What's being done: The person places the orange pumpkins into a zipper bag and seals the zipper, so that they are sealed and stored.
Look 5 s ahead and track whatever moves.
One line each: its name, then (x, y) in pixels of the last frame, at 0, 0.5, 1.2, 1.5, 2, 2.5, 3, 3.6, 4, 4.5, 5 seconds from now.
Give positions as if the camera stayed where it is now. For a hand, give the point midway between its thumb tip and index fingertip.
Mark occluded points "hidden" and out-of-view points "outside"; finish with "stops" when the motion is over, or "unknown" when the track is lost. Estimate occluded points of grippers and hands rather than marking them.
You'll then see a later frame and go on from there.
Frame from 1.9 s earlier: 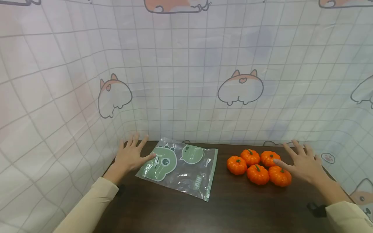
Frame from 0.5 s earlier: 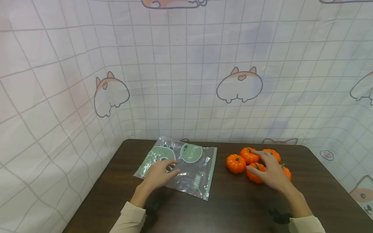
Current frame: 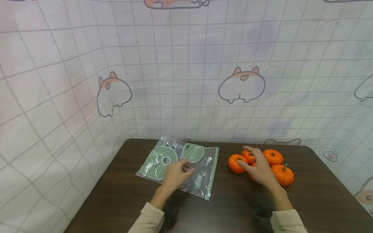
small orange pumpkin: (237, 164) (237, 164) (237, 163) (235, 164) (233, 165) (229, 166) (228, 167) (229, 167) (229, 165) (229, 161) (226, 162)
left hand: (192, 165) (204, 172) (209, 178) (207, 183) (203, 183) (197, 181) (195, 171) (196, 172) (197, 169) (200, 169) (204, 170)
right hand: (238, 152) (234, 151) (232, 155) (231, 157) (230, 159) (228, 162) (227, 163) (227, 162) (227, 160) (226, 157) (224, 158)

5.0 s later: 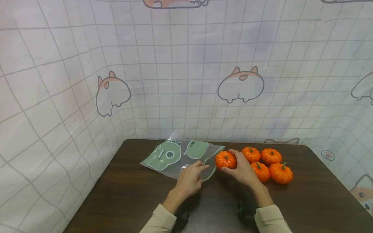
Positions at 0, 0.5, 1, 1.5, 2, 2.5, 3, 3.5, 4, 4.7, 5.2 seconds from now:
clear zipper bag with green cartoon print: (182, 160) (182, 159) (187, 160) (191, 160) (189, 161) (188, 161) (188, 160) (188, 160) (187, 160) stops
small orange pumpkin: (226, 161) (222, 164) (222, 166) (220, 173) (216, 177) (212, 176) (210, 174) (207, 175) stops
left hand: (203, 169) (204, 167) (206, 168) (205, 170) (200, 173) (198, 172) (197, 172) (196, 171) (194, 170) (192, 170) (187, 170)
right hand: (223, 157) (221, 159) (220, 161) (219, 166) (214, 170) (213, 170) (216, 170) (217, 168) (232, 157) (252, 152) (255, 153)

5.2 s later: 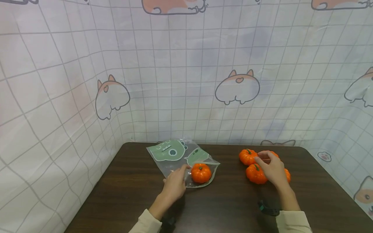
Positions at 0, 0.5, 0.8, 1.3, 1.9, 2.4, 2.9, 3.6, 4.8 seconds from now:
clear zipper bag with green cartoon print: (183, 162) (183, 161) (185, 162) (192, 162) stops
small orange pumpkin: (256, 174) (256, 174) (256, 174) (256, 174) (252, 173) (251, 171) (247, 165) (241, 164) (217, 183)
left hand: (186, 173) (186, 172) (189, 173) (192, 173) (192, 171) (192, 171) (192, 171) (192, 168) (193, 167)
right hand: (253, 154) (254, 155) (255, 158) (253, 165) (248, 170) (247, 166) (245, 161) (239, 159) (216, 178)

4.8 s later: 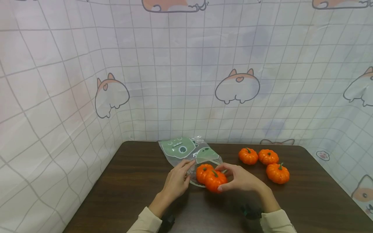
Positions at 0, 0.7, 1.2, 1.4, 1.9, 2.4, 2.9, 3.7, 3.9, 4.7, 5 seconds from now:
small orange pumpkin: (216, 182) (208, 182) (207, 180) (209, 178) (210, 177) (206, 177) (202, 177) (200, 175) (200, 175) (198, 173) (197, 173)
right hand: (215, 176) (207, 177) (206, 175) (207, 174) (209, 172) (204, 174) (203, 174) (202, 173) (202, 173) (199, 173) (199, 173)

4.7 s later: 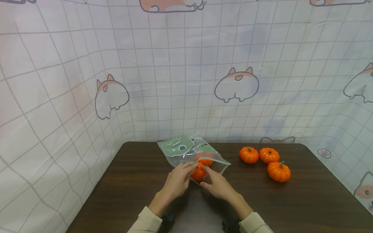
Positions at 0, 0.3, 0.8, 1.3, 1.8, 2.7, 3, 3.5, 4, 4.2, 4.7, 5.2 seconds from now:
right hand: (199, 172) (200, 173) (213, 165) (235, 153) (252, 150) (271, 153) (274, 156) (275, 161) (276, 164) (276, 165) (276, 165) (275, 161)

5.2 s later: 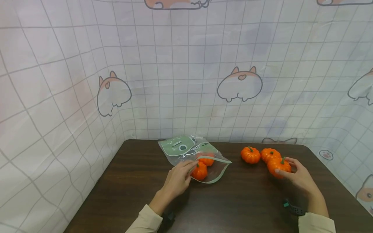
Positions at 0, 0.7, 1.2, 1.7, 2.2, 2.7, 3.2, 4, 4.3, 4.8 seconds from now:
small orange pumpkin: (279, 168) (273, 164) (267, 162) (261, 161) (255, 161) (247, 162) (239, 164) (225, 172) (220, 174) (213, 177)
right hand: (277, 162) (270, 159) (264, 157) (259, 155) (252, 156) (245, 156) (238, 158) (223, 166) (218, 169) (211, 172)

